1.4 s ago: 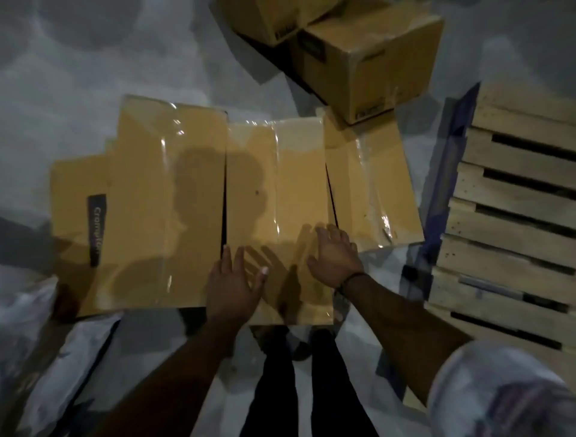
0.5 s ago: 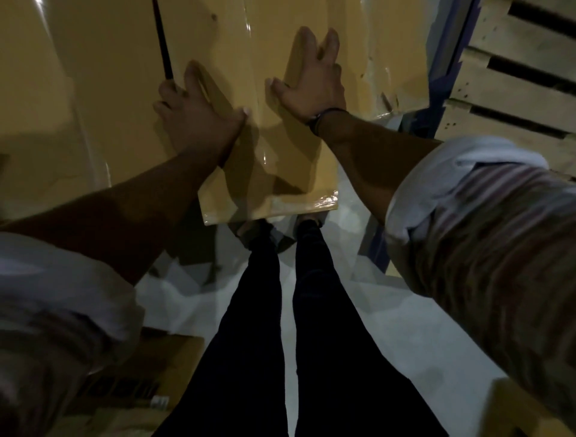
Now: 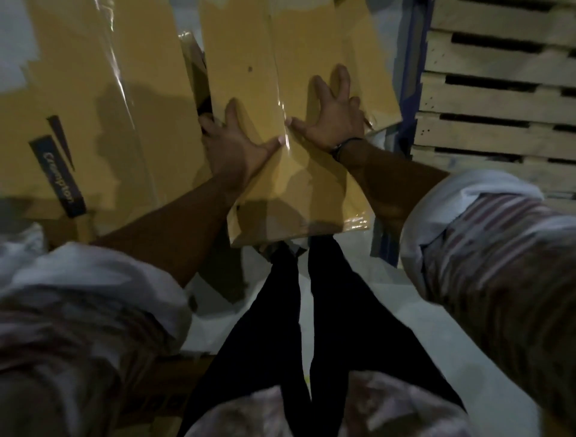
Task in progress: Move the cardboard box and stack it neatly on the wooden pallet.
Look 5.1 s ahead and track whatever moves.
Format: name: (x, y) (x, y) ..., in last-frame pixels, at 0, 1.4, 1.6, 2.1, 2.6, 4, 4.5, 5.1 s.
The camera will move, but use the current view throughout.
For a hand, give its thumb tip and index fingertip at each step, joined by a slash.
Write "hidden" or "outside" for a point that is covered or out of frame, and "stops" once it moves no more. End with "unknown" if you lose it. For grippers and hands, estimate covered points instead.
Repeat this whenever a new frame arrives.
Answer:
taped cardboard box with torn patch: (284, 113) outside outside outside outside (546, 243) (544, 251) (547, 255)
left hand: (286, 137)/(231, 103) outside outside outside outside/(570, 196) (450, 294)/(453, 265) (447, 299)/(448, 273) (451, 300)/(450, 273)
right hand: (288, 123)/(318, 80) outside outside outside outside (498, 291)/(510, 264) (497, 293)/(505, 269) (492, 297)/(504, 273)

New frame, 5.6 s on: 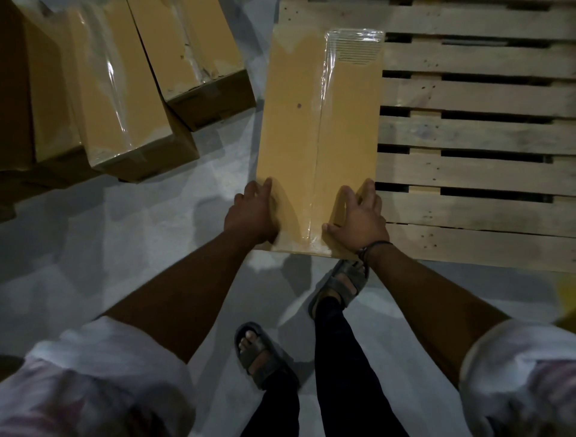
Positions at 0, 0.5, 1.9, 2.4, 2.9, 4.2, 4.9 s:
taped cardboard box with torn patch: (320, 138) (324, 130) (310, 136) (292, 136) (292, 136) (292, 136) hidden
left hand: (273, 234)/(266, 179) (285, 217)/(272, 168) (291, 249)/(276, 200) (251, 253)/(224, 200) outside unknown
right hand: (326, 226)/(348, 187) (328, 218)/(348, 175) (306, 247)/(335, 195) (283, 247)/(311, 188) outside unknown

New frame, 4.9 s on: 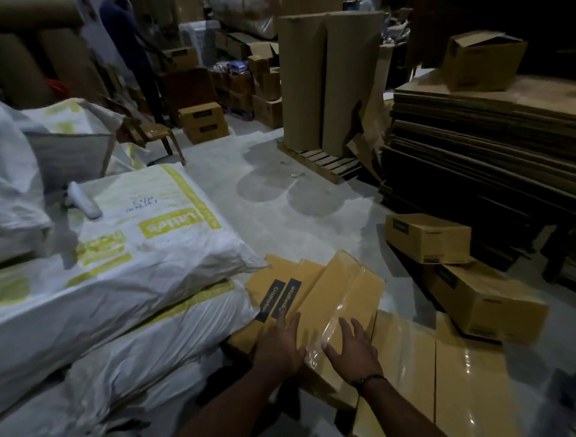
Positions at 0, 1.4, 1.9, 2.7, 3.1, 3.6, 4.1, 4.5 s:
taped brown cardboard box: (337, 320) (335, 313) (337, 307) (472, 321) outside outside hidden hidden
left hand: (308, 342)/(297, 308) (325, 310)/(326, 291) (334, 306)/(329, 277) (486, 311)/(453, 249) outside unknown
right hand: (325, 339)/(343, 313) (336, 317)/(357, 313) (338, 304)/(366, 301) (488, 299)/(534, 293) outside unknown

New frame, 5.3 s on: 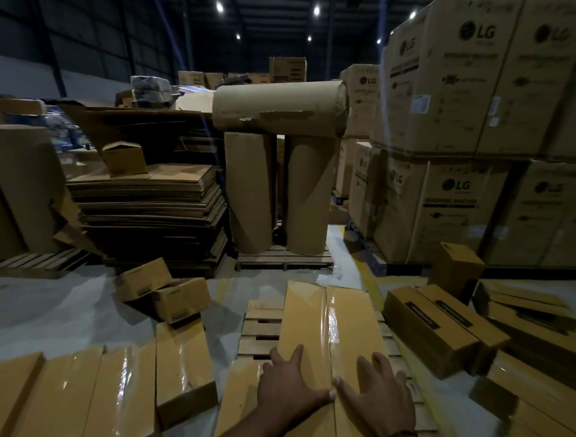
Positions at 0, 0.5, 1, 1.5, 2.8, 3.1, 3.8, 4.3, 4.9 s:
taped brown cardboard box: (331, 369) (351, 412) outside outside outside (318, 435) outside (317, 434) outside
left hand: (339, 391)/(298, 339) (360, 400)/(319, 354) (373, 414)/(335, 374) outside/(327, 402) outside outside outside outside outside
right hand: (335, 373)/(357, 355) (359, 388)/(376, 372) (374, 407)/(386, 383) (360, 433)/(372, 407) outside outside outside outside outside

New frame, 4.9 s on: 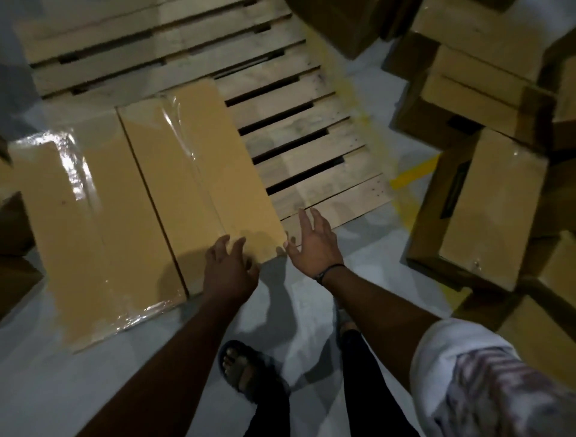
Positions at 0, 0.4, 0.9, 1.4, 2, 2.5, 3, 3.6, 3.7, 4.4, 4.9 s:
taped brown cardboard box: (486, 209) (486, 209) (486, 209) (486, 209) (483, 204) (486, 205) (497, 214) (399, 181) (373, 178) (302, 162) (299, 160)
left hand: (257, 263)/(242, 239) (329, 264)/(319, 236) (450, 278)/(433, 253) (527, 230)/(512, 210) (483, 204)/(477, 178) (502, 205)/(478, 176) (519, 211)/(489, 173) (418, 185)/(367, 144) (390, 187)/(342, 142) (282, 174)/(258, 146) (325, 248)/(294, 197)
right hand: (290, 241)/(306, 208) (370, 246)/(397, 225) (494, 271)/(514, 263) (566, 231)/outside (519, 209)/(530, 202) (512, 208)/(526, 199) (538, 212)/(549, 190) (428, 172)/(429, 139) (404, 168)/(404, 134) (321, 153)/(323, 117) (345, 214)/(343, 172)

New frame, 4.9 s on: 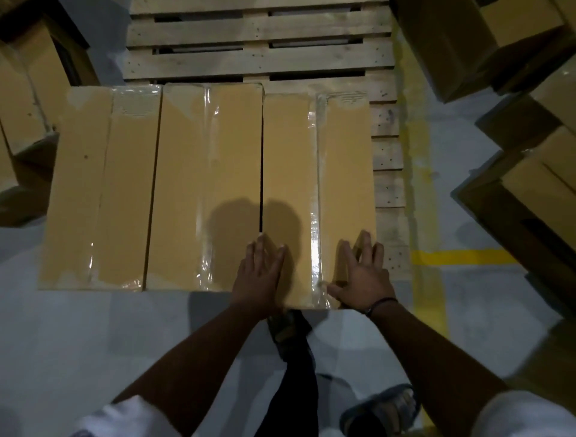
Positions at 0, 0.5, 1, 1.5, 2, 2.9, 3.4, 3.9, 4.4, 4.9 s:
taped brown cardboard box: (318, 198) (316, 193) (316, 188) (317, 186) (316, 188) (296, 195) (296, 195) (296, 195) hidden hidden
left hand: (288, 309)/(280, 243) (268, 304)/(268, 257) (290, 290)/(264, 245) (283, 264)/(260, 220) (282, 263)/(260, 220) (301, 269)/(281, 223) (503, 360)/(481, 290) outside outside outside
right hand: (324, 286)/(347, 238) (353, 303)/(356, 255) (334, 285)/(358, 246) (339, 234)/(362, 225) (333, 236)/(362, 218) (340, 243)/(367, 214) (527, 331)/(560, 309) outside outside outside

